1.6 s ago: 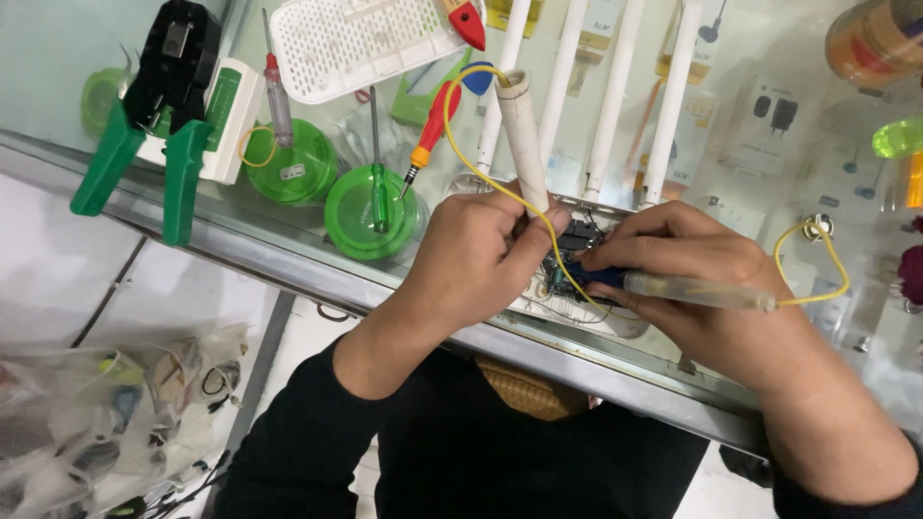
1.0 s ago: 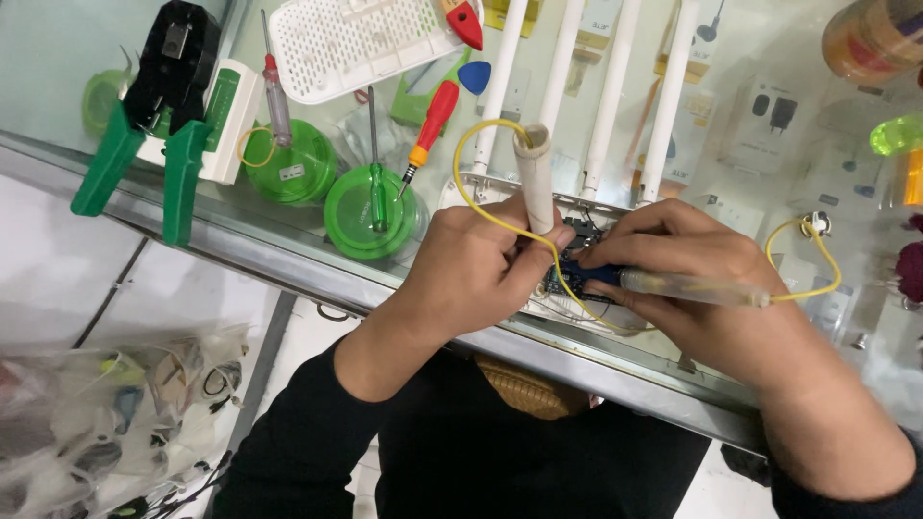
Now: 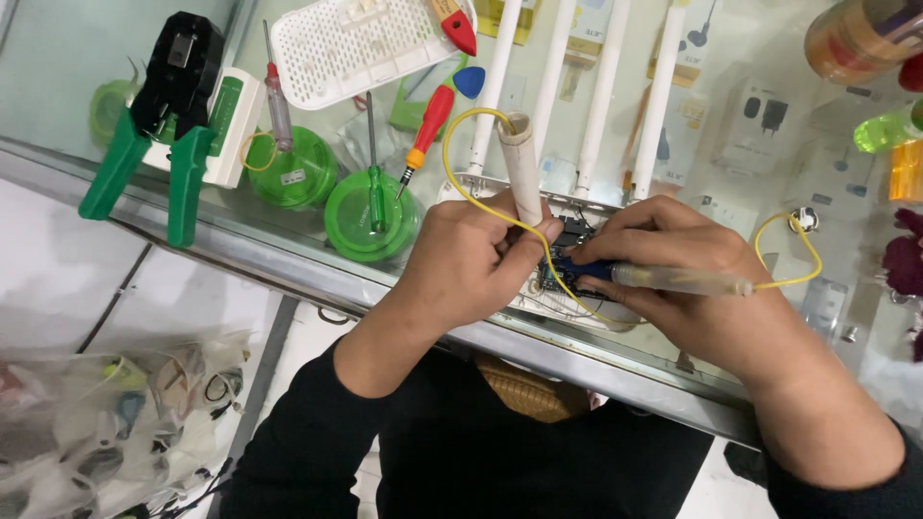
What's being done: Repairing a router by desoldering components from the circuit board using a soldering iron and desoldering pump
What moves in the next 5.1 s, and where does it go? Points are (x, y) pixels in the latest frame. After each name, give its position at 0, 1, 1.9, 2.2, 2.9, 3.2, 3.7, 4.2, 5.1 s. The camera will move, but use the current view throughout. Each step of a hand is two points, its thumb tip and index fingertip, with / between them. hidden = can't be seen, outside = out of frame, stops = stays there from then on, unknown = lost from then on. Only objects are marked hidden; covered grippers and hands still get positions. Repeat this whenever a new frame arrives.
white tube probe with yellow wire: (522, 172) (510, 136) stops
clear LED tester pen with blue tip: (660, 278) (663, 278) (663, 277) (662, 278) (661, 278) (723, 249) (794, 195) (743, 218) (686, 240)
left hand: (549, 229)/(542, 229) (546, 205)/(502, 241) (549, 206)/(501, 241) (551, 207)/(501, 240) (550, 208)/(498, 245) (550, 206)/(496, 242) (547, 210)/(508, 238) (546, 210)/(513, 237) (547, 207)/(495, 239)
right hand: (586, 289)/(573, 260) (586, 290)/(572, 259) (583, 288)/(571, 260) (587, 288)/(574, 260) (584, 289)/(571, 261) (614, 260)/(626, 226) (684, 210)/(744, 292) (636, 257)/(640, 236) (606, 277)/(597, 262)

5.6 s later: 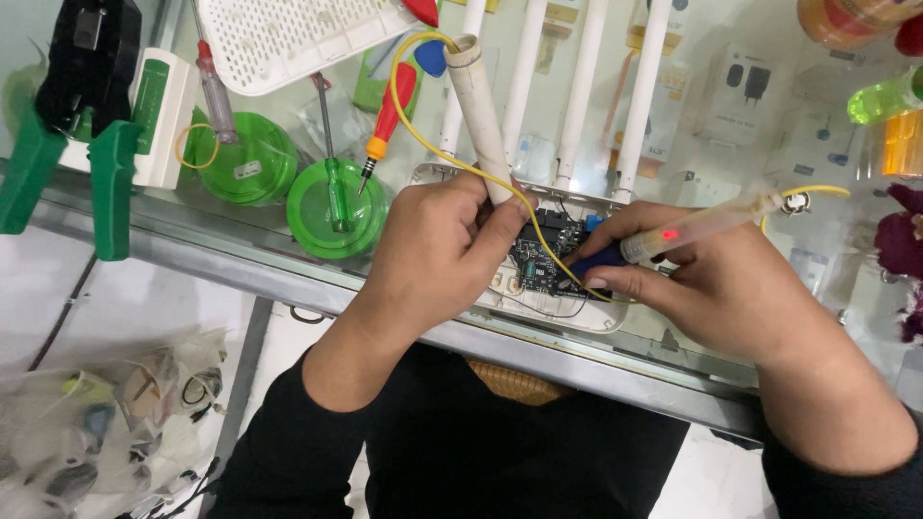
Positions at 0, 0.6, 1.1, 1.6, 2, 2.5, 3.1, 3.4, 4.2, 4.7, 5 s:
clear LED tester pen with blue tip: (678, 234) (678, 232) (635, 234) (638, 230) (640, 229) (644, 233) (612, 216) (604, 207) (633, 226) stops
right hand: (593, 276)/(582, 262) (587, 273)/(581, 258) (561, 281)/(567, 264) (568, 275)/(572, 255) (569, 275)/(570, 256) (569, 276)/(569, 260) (562, 274)/(570, 250) (559, 270)/(576, 241) (564, 281)/(561, 266) stops

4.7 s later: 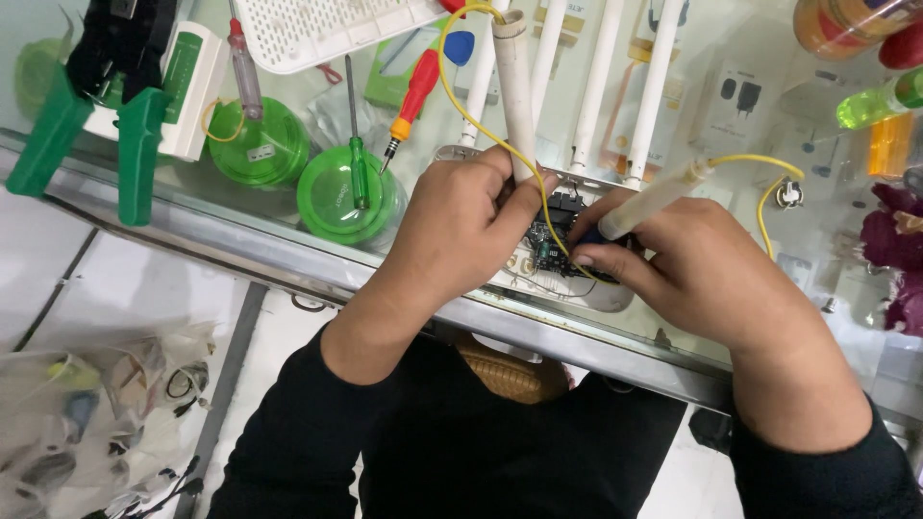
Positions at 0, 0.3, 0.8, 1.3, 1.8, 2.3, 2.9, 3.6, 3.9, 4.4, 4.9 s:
white tube probe with yellow wire: (516, 97) (516, 97) (493, 100) (456, 409) (500, 343) (507, 332) stops
clear LED tester pen with blue tip: (646, 202) (649, 204) (738, 207) (806, 330) (769, 144) (754, 126) (759, 152) (696, 166) (701, 162) (691, 163) (687, 151)
left hand: (549, 178)/(501, 211) (549, 179)/(500, 209) (536, 181)/(538, 187) (516, 355)/(521, 318) (545, 288)/(558, 279) (543, 280)/(559, 268) (534, 279)/(557, 265) (539, 278)/(557, 264) (538, 285)/(556, 268) (539, 281)/(556, 265) (536, 272)/(560, 263)
right hand: (580, 257)/(578, 244) (582, 255)/(578, 246) (628, 246)/(618, 220) (715, 298)/(689, 304) (666, 178)/(659, 165) (671, 164)/(648, 167) (671, 205)/(651, 181) (618, 213)/(609, 192) (620, 205)/(613, 193) (614, 209)/(605, 196) (609, 204)/(602, 192)

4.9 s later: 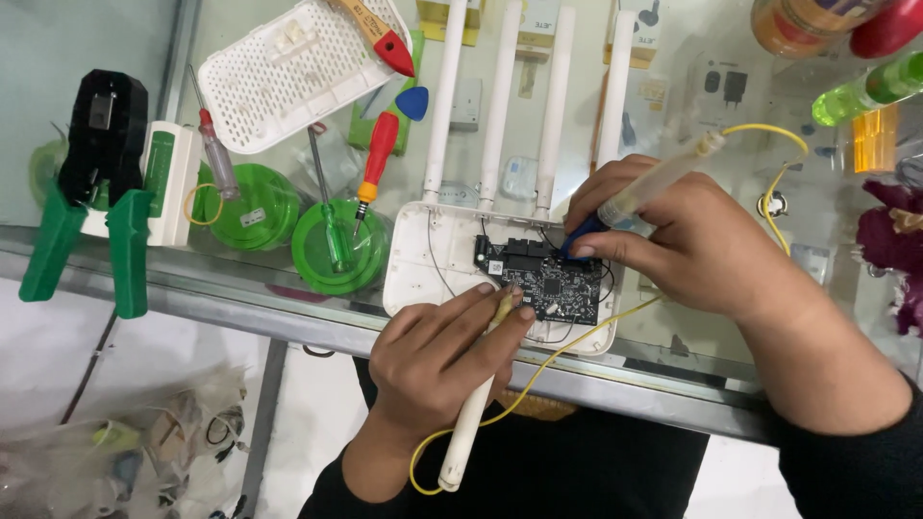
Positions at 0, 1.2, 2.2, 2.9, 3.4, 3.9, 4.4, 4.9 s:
white tube probe with yellow wire: (475, 395) (449, 393) (404, 198) (411, 187) (414, 212) (474, 327) stops
left hand: (505, 330)/(529, 316) (494, 323)/(482, 307) (475, 238)/(465, 271) (480, 229)/(465, 254) (490, 252)/(494, 250) (546, 298)/(539, 287) (545, 293)/(534, 284) (543, 290)/(537, 282)

